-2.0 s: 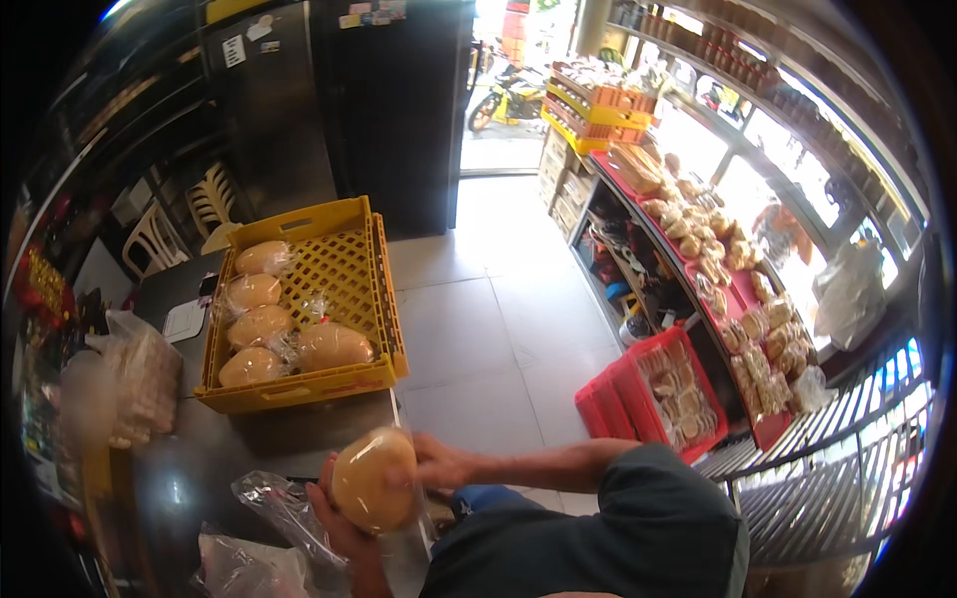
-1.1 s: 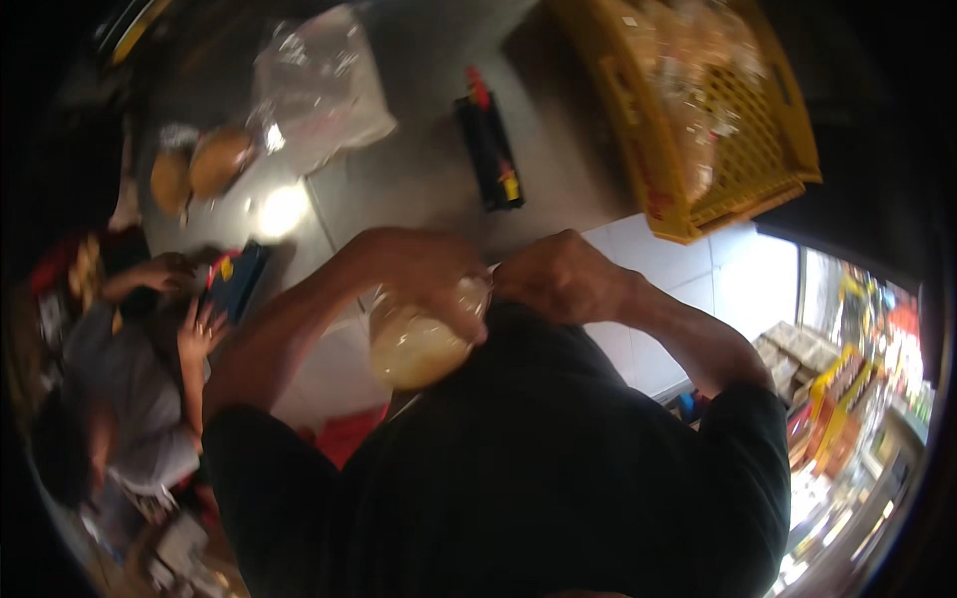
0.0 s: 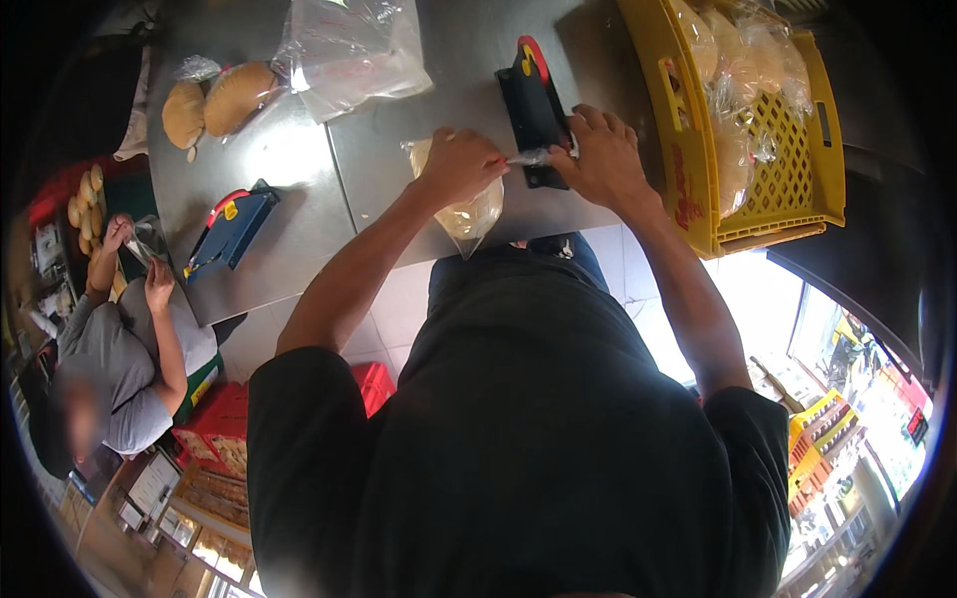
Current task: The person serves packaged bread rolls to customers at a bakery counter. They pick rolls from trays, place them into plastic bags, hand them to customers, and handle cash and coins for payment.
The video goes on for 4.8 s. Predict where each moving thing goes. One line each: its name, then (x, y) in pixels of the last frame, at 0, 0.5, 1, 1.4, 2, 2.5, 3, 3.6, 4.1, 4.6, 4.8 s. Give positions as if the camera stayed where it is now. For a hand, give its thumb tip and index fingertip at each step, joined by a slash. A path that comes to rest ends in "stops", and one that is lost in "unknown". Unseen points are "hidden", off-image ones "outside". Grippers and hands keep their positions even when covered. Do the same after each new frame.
bread loaf in clear bag: (461, 191) (429, 213) (572, 288) (716, 240) (820, 205) (730, 185) (714, 189) (706, 190) (722, 190) stops
bread loaf in clear bag: (730, 164) (730, 164) (730, 164) (730, 164) (719, 171) (720, 127) (710, 119) (721, 117) stops
bread loaf in clear bag: (239, 97) (239, 97) (239, 97) (239, 97) (239, 97) (239, 97) (239, 97) (239, 97) (239, 97) (239, 97) (449, 42)
black bag sealer with red tape: (535, 120) (545, 105) (561, 101) stops
left hand: (502, 170)/(497, 168) (433, 185)/(436, 187) (536, 217)/(551, 182) (755, 153)/(758, 138) (722, 195)/(743, 162) (705, 161)/(742, 132) (698, 139)/(730, 120) (714, 144)/(723, 112) (708, 217)/(717, 169) (527, 41)/(487, 24) (415, 29)/(394, 48)
right hand: (558, 147)/(575, 121) (567, 145)/(605, 109) (630, 268)/(543, 210) (782, 237)/(747, 197) (841, 236)/(829, 205) (731, 187)/(751, 159) (713, 208)/(732, 168) (712, 190)/(732, 157) (724, 177)/(734, 144) (768, 141)/(773, 118) (699, 163)/(707, 116)

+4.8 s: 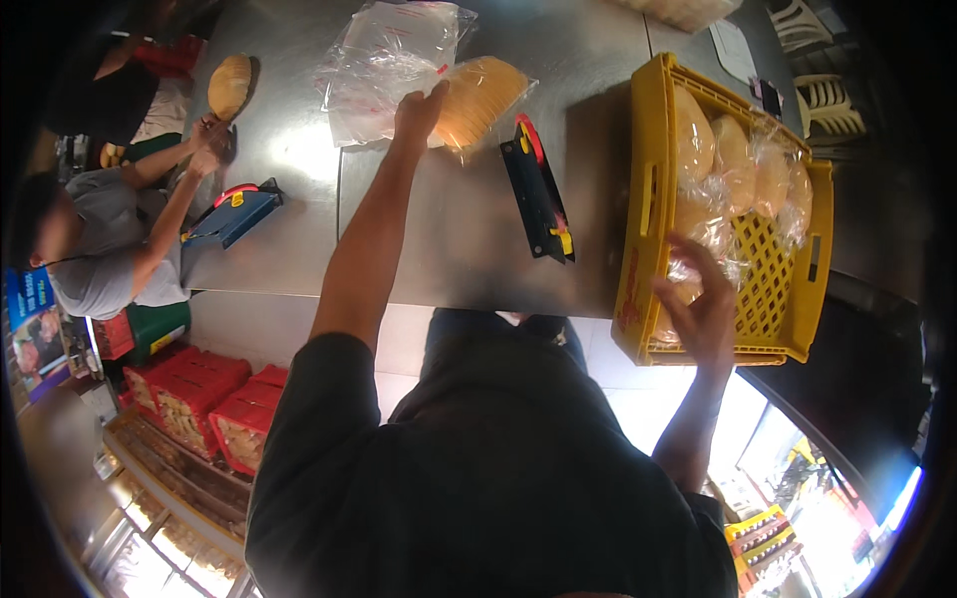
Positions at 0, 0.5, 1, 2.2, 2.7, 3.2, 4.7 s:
bread loaf in clear bag: (478, 102) (510, 80) (794, 300) hidden hidden hidden hidden
left hand: (446, 84)/(425, 95) (486, 47)/(491, 46) (756, 323)/(786, 282) (567, 479)/(576, 479) (593, 531)/(597, 530) (638, 579)/(638, 581) outside
right hand: (647, 282)/(673, 239) (596, 255)/(661, 203) (786, 305)/(771, 259) (532, 450)/(538, 456) (554, 527)/(554, 529) outside (513, 585)/(500, 589)

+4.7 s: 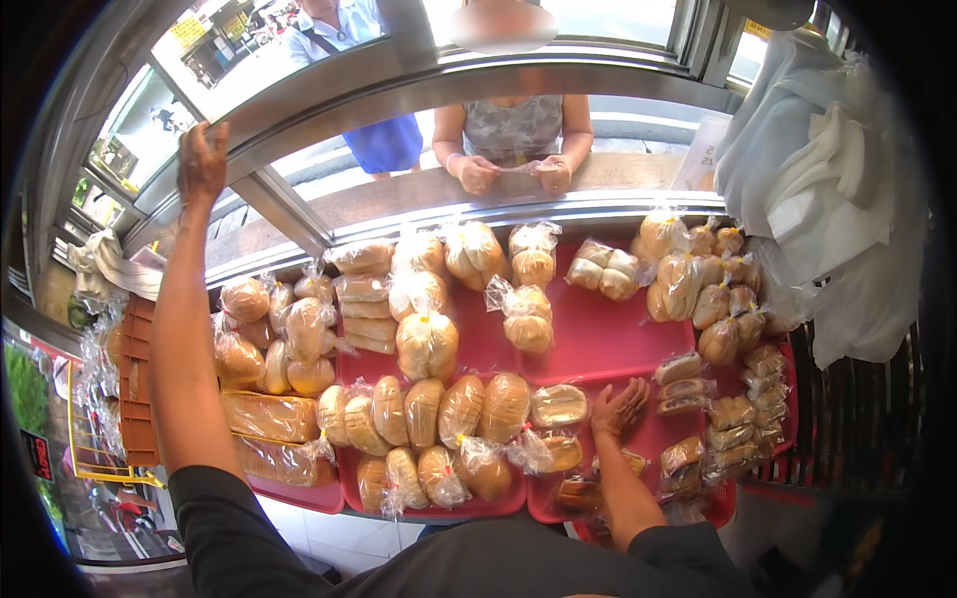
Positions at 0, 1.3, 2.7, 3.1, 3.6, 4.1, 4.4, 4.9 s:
purple banknote: (516, 169) (516, 169) (528, 87) (599, 351) (647, 466) (644, 481) (639, 461) (695, 378)
white plastic bag: hidden hidden hidden hidden hidden (815, 206) (828, 216) (789, 293)
left hand: (227, 125)/(203, 127) (206, 159)/(187, 148) (522, 97)/(517, 96) (588, 399)/(604, 387) (806, 434)/(797, 420) (825, 232)/(813, 225) (836, 228)/(811, 222) (750, 377)/(743, 373)
right hand: (611, 387)/(635, 378) (623, 389)/(644, 380) (613, 385)/(633, 378) (616, 379)/(596, 360) (692, 464)/(683, 460) (682, 477)/(676, 477) (671, 462)/(669, 457) (761, 384)/(761, 377)

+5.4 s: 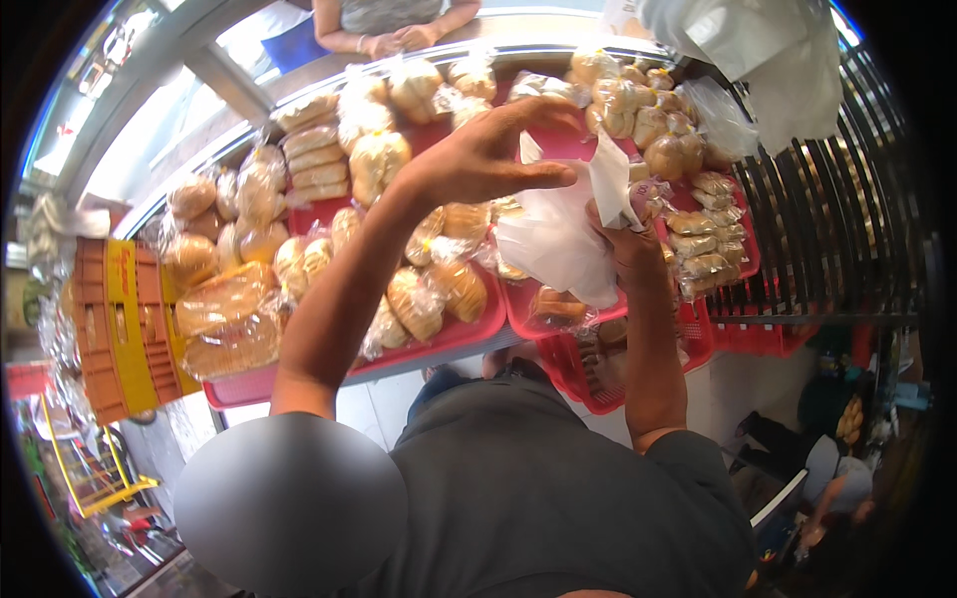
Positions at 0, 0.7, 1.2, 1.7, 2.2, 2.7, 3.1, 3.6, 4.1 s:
purple banknote: (636, 206) (462, 300) (428, 315) (427, 299) (449, 308) (436, 310) (420, 338) (443, 319) (385, 278)
white plastic bag: (565, 232) (397, 276) (373, 265) (363, 268) (382, 267) (371, 277) (371, 287) (377, 294) (388, 325)
left hand: (574, 174)/(590, 111) (401, 308)/(404, 318) (388, 313)/(386, 319) (384, 303)/(398, 304) (407, 308)/(416, 311) (396, 313)/(400, 312) (384, 327)/(389, 327) (327, 308)/(339, 304) (367, 323)/(375, 316)
right hand: (585, 213)/(583, 195) (423, 318)/(437, 292) (407, 323)/(408, 312) (401, 310)/(404, 303) (426, 298)/(423, 304) (406, 295)/(406, 299) (397, 308)/(396, 310) (422, 259)/(416, 257) (381, 284)/(378, 281)

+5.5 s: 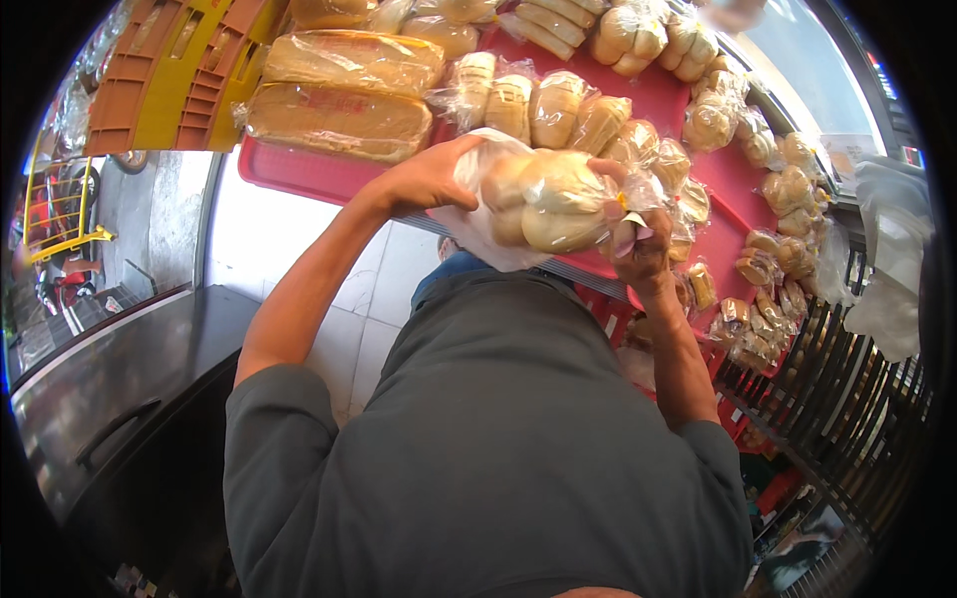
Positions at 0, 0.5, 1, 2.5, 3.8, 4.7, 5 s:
purple banknote: (631, 227) (671, 166) (635, 168) (687, 184) (653, 143) (784, 327) (735, 363)
white plastic bag: (493, 202) (511, 165) (562, 121) (502, 139) (575, 38) hidden outside
clear pack of round rolls: (553, 199) (590, 156) (594, 136) (601, 169) (572, 47) outside outside
left hand: (475, 204)/(497, 147) (509, 221)/(543, 146) (577, 138)/(605, 76) (564, 186)/(581, 123) outside unknown
right hand: (605, 199)/(604, 167) (649, 164)/(648, 146) (620, 155)/(625, 144) (671, 170)/(651, 160) (666, 134)/(672, 107) (764, 303)/(770, 308) (727, 341)/(735, 344)

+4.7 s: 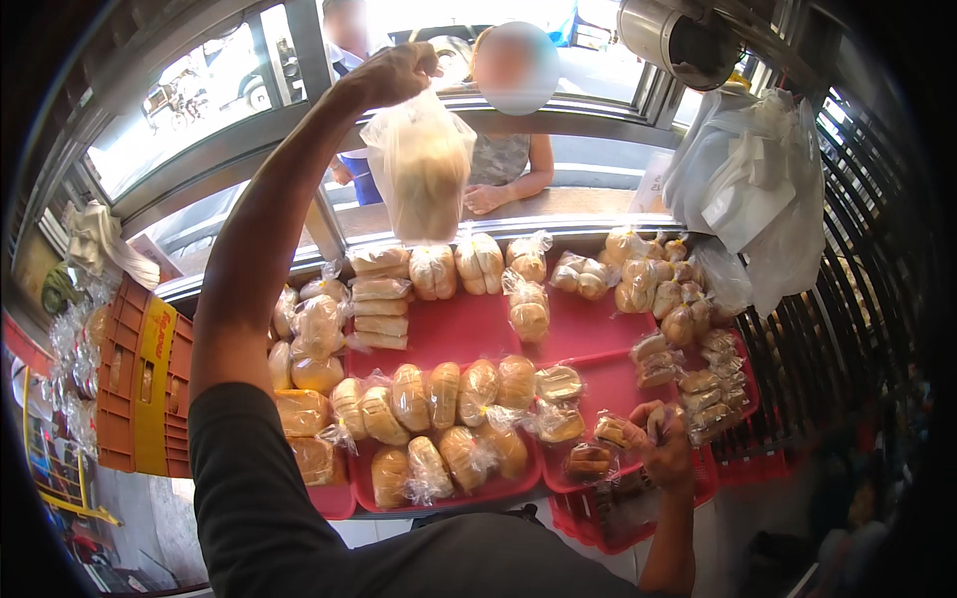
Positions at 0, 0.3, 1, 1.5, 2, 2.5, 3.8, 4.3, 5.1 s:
purple banknote: (658, 429) (642, 485) outside outside (803, 545) (861, 502) (893, 441) (894, 432) (898, 418)
white plastic bag: (420, 161) (437, 168) (421, 122) hidden hidden hidden hidden hidden hidden
clear pack of round rolls: (426, 179) (441, 185) (417, 125) hidden hidden hidden hidden hidden hidden
left hand: (424, 78)/(429, 73) (457, 87)/(451, 74) (476, 56)/(463, 45) (771, 393)/(782, 375) (806, 540)/(803, 536) (861, 502)/(861, 498) (892, 440)/(895, 436) (893, 432)/(893, 430) (898, 417)/(897, 416)
right hand: (624, 433)/(635, 428) (622, 478)/(633, 472) (740, 570)/(719, 563) (752, 580)/(758, 570) (799, 551)/(802, 546) (860, 507)/(857, 506) (893, 444)/(892, 445) (891, 439)/(890, 442) (910, 418)/(908, 419)

